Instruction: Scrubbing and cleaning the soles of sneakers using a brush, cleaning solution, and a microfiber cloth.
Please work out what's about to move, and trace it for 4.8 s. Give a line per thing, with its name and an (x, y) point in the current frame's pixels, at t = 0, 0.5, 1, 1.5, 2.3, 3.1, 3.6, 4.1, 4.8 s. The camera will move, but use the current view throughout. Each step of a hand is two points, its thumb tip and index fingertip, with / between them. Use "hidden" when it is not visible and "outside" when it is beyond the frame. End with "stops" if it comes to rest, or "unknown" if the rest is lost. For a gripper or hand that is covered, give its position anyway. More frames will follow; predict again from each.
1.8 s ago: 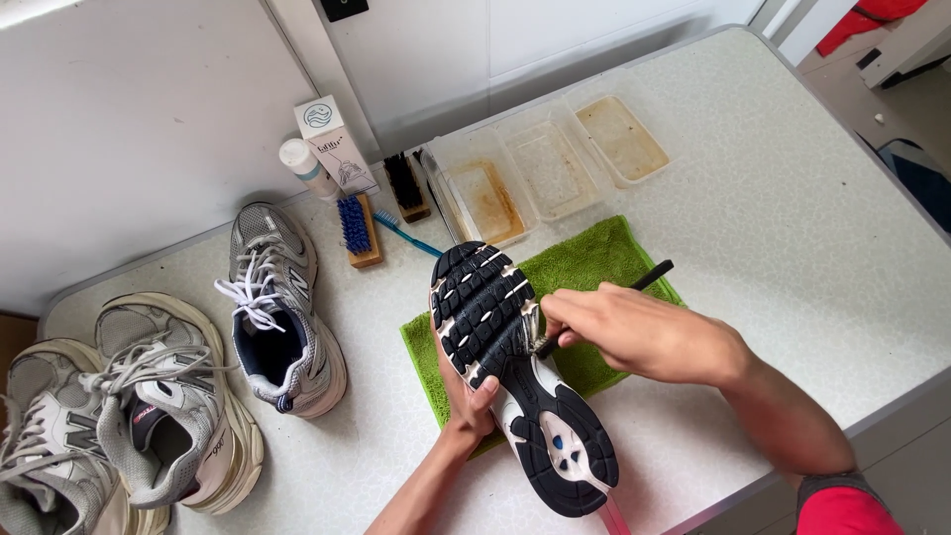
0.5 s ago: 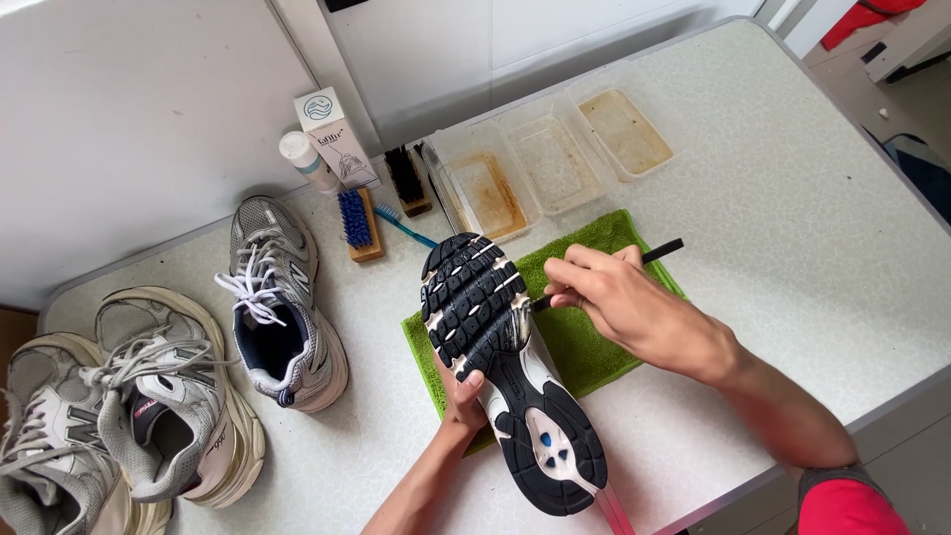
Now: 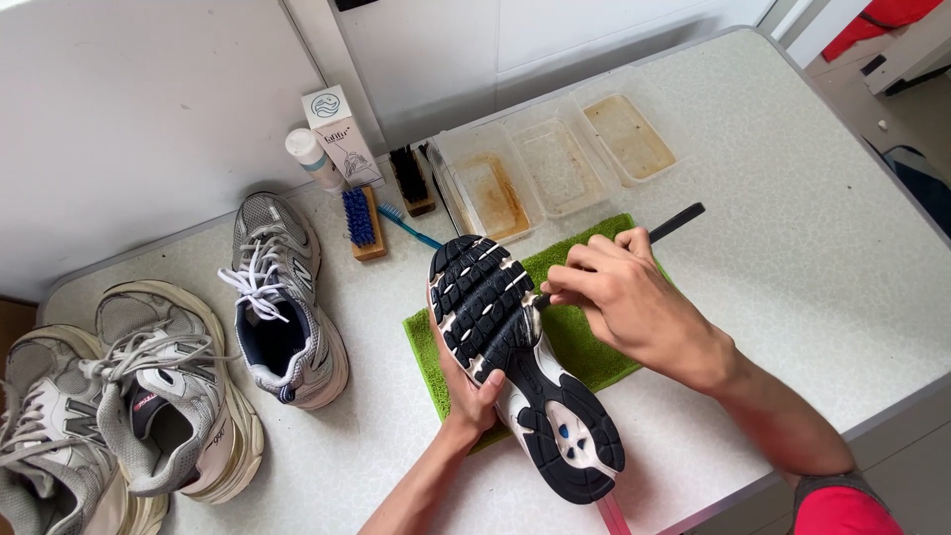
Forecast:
thin black-handled brush: (617, 257) (613, 263) (604, 273) (601, 276) (630, 245) (671, 250) (590, 314) (554, 300) (574, 305)
green microfiber cloth: (550, 321) (550, 321) (550, 321) (550, 321) (550, 321) (555, 324) (548, 341) (525, 329) (545, 329)
right hand: (553, 295)/(560, 304) (551, 308)/(557, 313) (550, 324)/(558, 328) (550, 325)/(560, 328) (566, 264)/(565, 266) (636, 258)/(620, 234) (541, 315)/(521, 268) (516, 307)/(518, 293) (539, 317)/(551, 303)

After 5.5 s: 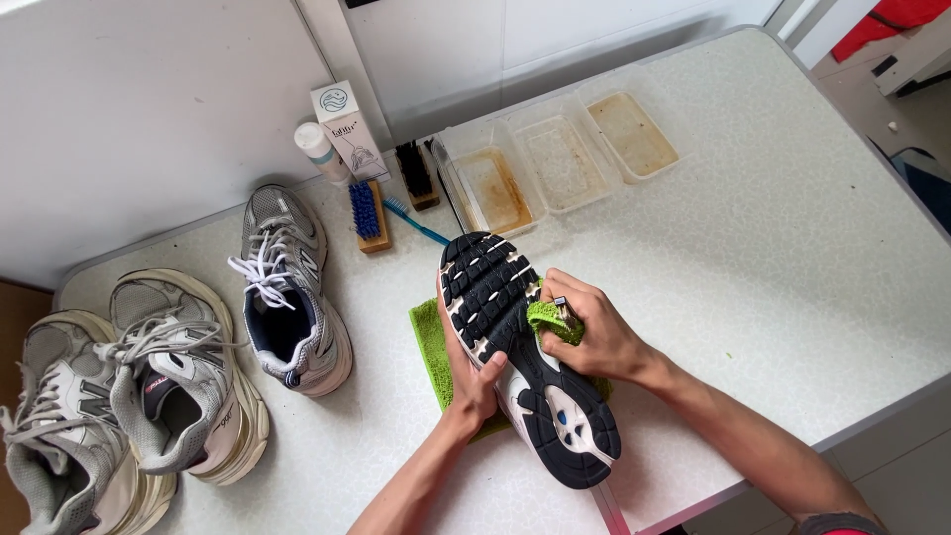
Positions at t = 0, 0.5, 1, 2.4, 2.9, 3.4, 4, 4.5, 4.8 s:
thin black-handled brush: (574, 318) (577, 287) (579, 279) (634, 254) (681, 245) (712, 283) (589, 324) (564, 322) (565, 317)
green microfiber cloth: (544, 330) (552, 324) (553, 321) (563, 316) (563, 313) (564, 315) (521, 304) stops
left hand: (504, 356)/(433, 270) (512, 370)/(452, 282) (509, 371)/(438, 274) (516, 381)/(454, 283) (512, 376)/(450, 279) (515, 375)/(451, 279) (518, 377)/(442, 279) stops
right hand: (541, 339)/(553, 325) (544, 305)/(559, 306) (547, 286)/(558, 300) (598, 270)/(596, 251) (664, 249)/(644, 232) (640, 325)/(662, 255) (546, 353)/(534, 304) (530, 326)/(531, 313) (542, 325)/(533, 296)

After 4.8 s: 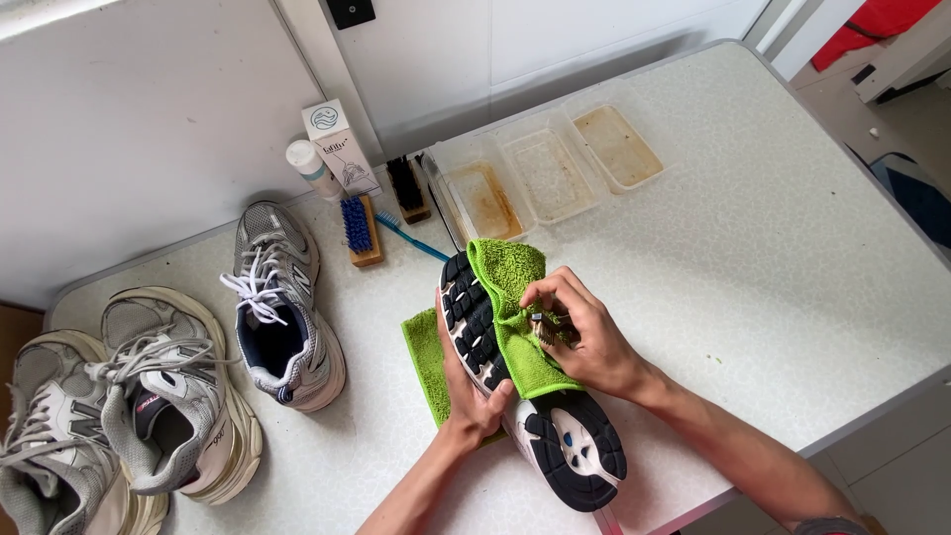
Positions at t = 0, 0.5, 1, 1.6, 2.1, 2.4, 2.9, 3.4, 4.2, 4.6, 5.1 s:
sneaker with black and white sole: (528, 377) (524, 374) (522, 374) (518, 377) (517, 378) (518, 374) (503, 348) (519, 352) stops
thin black-handled brush: (556, 325) (560, 338) (575, 315) (582, 345) (646, 278) (749, 265) (658, 264) (537, 215) (562, 264) (570, 253) (567, 257)
green microfiber cloth: (513, 315) (503, 294) (518, 282) (520, 297) (553, 313) (546, 324) stops
left hand: (515, 388)/(432, 290) (502, 386)/(421, 293) (501, 382)/(427, 289) (496, 382)/(431, 287) (487, 395)/(433, 304) (489, 381)/(429, 297) (489, 369)/(413, 324) (514, 373)/(435, 305) (510, 356)/(472, 305) (515, 356)/(476, 304) (516, 360)/(483, 308)
right hand: (533, 334)/(524, 305) (518, 337)/(541, 334) (544, 300)/(534, 292) (544, 339)/(555, 345) (611, 275)/(632, 288) (684, 243)/(691, 241) (630, 271)/(613, 252) (514, 218)/(506, 215) (528, 302)/(536, 310) (527, 289)/(544, 301) (540, 294)/(557, 306)

